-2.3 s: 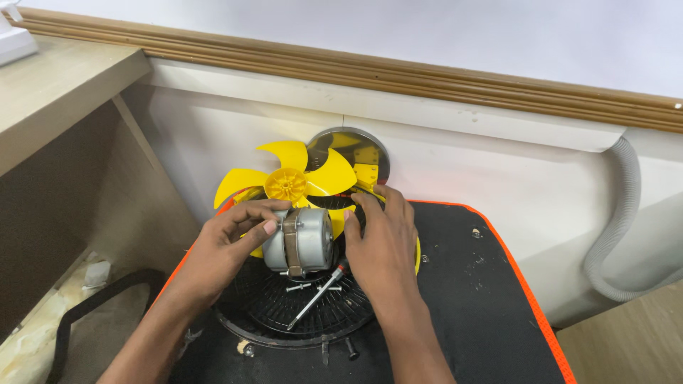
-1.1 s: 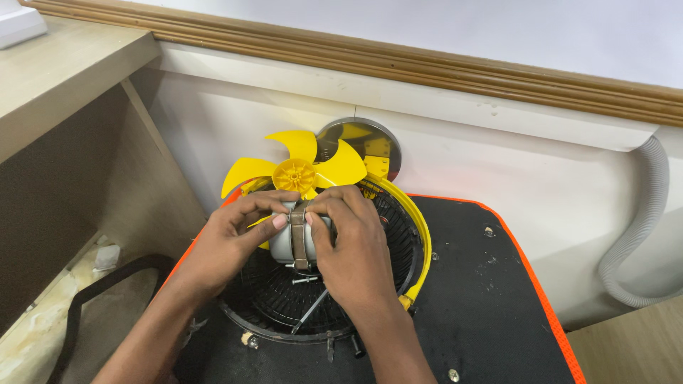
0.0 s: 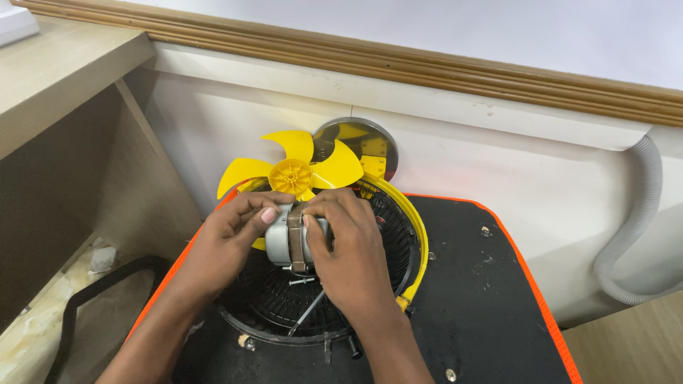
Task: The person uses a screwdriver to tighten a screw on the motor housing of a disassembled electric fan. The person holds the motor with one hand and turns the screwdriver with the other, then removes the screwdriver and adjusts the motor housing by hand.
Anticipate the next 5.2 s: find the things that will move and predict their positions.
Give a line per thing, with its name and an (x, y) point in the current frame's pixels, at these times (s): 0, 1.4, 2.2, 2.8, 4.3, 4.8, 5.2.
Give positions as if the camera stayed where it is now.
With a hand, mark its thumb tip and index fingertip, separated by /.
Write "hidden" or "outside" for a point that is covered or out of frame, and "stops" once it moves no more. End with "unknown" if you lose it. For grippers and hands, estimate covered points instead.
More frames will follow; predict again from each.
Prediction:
small silver bolt: (296, 217) (298, 203) (302, 211) (307, 211) (298, 213) (301, 213) (305, 227)
left hand: (272, 211)/(284, 209) (280, 206)/(279, 189) (287, 217)/(277, 189) (287, 215)/(277, 196) (284, 216)/(273, 204) (285, 216)/(274, 203) (293, 233)/(283, 217)
right hand: (305, 223)/(309, 214) (311, 205)/(313, 193) (320, 210)/(320, 208) (301, 221)/(315, 205) (306, 218)/(315, 215) (307, 220)/(309, 208) (313, 233)/(318, 227)

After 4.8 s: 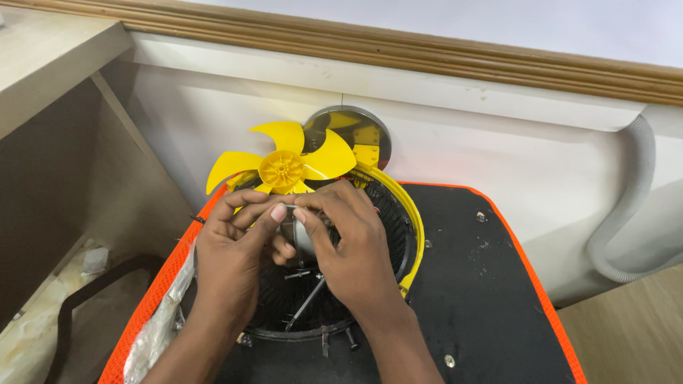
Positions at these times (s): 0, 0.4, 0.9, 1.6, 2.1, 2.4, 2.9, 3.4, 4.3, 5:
small silver bolt: (291, 207) (297, 221) (310, 299) (308, 300) (305, 299) (305, 295) (301, 295) (305, 279) (314, 250) (310, 234)
left hand: (276, 210)/(264, 197) (285, 228)/(274, 211) (305, 303)/(308, 293) (300, 302)/(303, 299) (297, 304)/(300, 296) (298, 298)/(300, 294) (295, 299)/(298, 290) (291, 286)/(295, 275) (304, 257)/(309, 245) (296, 244)/(300, 229)
right hand: (297, 214)/(299, 201) (305, 227)/(310, 221) (316, 299)/(321, 299) (313, 304)/(320, 297) (313, 304)/(320, 306) (312, 299)/(318, 298) (308, 300)/(314, 301) (309, 295)/(312, 282) (320, 259)/(327, 254) (319, 253)/(322, 226)

